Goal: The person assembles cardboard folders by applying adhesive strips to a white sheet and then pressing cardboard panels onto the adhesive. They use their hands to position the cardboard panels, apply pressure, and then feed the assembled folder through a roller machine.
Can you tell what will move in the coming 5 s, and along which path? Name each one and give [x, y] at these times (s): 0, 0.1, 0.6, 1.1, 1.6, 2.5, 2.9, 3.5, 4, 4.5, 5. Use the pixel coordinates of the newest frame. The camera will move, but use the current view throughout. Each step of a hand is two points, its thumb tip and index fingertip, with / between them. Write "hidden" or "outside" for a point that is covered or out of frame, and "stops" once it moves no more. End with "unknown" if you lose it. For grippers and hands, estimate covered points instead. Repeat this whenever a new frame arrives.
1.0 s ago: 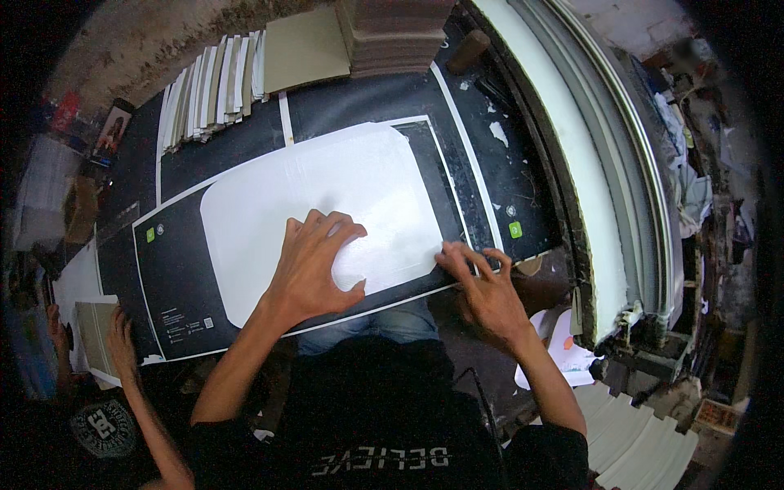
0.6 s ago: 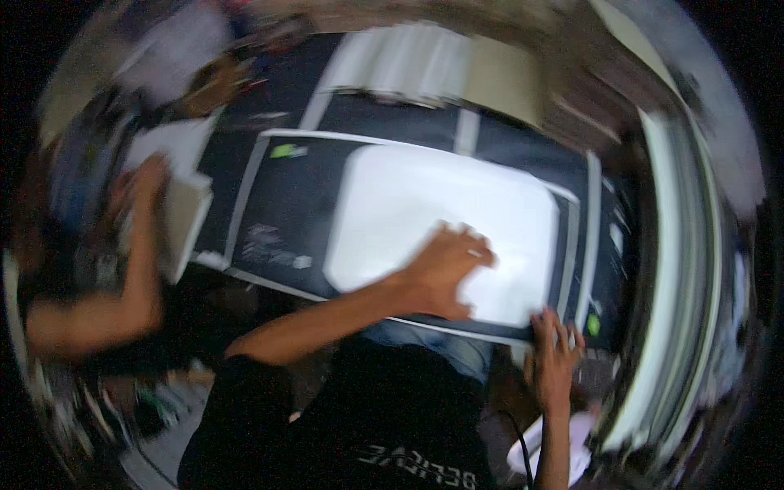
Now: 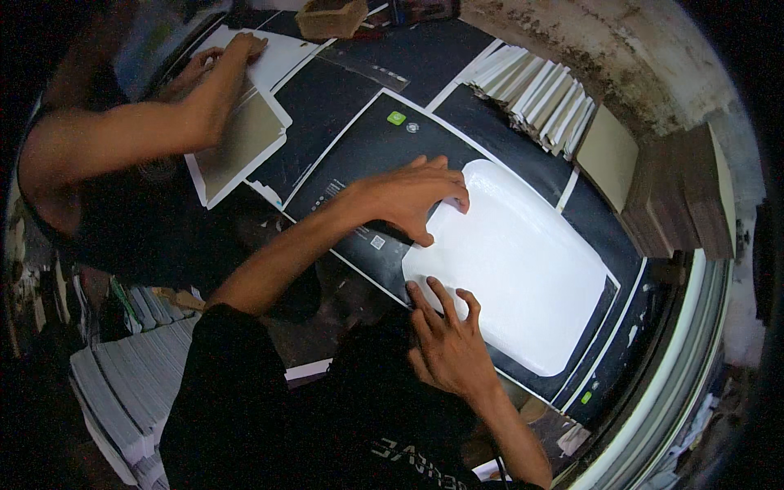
left hand: [422, 242]/[460, 211] [421, 242]/[459, 209] [423, 242]/[460, 200] [415, 250]/[448, 198] [457, 262]/[498, 222] [504, 297]/[556, 269] [484, 254]/[494, 230] [422, 131]/[408, 96] [450, 38]/[440, 12] [450, 32]/[438, 7] [461, 38]/[446, 8]
right hand: [409, 348]/[417, 315] [405, 333]/[413, 299] [432, 311]/[438, 280] [460, 216]/[463, 175] [524, 273]/[541, 233] [591, 310]/[611, 286] [592, 197]/[620, 155] [621, 215]/[621, 195] [600, 213]/[608, 179] [594, 198]/[604, 175] [599, 200]/[606, 176]

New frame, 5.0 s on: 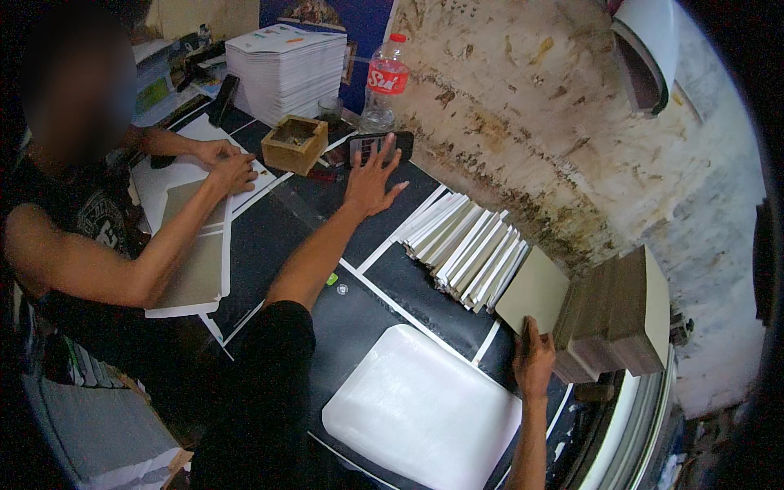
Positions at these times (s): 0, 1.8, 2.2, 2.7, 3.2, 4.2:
grey-brown cardboard panel: [533, 292] [481, 380] [403, 388] [393, 392] stops
left hand: [406, 184]/[397, 150] [415, 395]/[420, 351] [378, 410]/[365, 359] [359, 424]/[357, 366] [363, 426]/[360, 367] [423, 404]/[437, 366]
right hand: [522, 340]/[530, 318] [564, 428]/[598, 409] [417, 431]/[424, 425] [407, 432]/[422, 424] stops

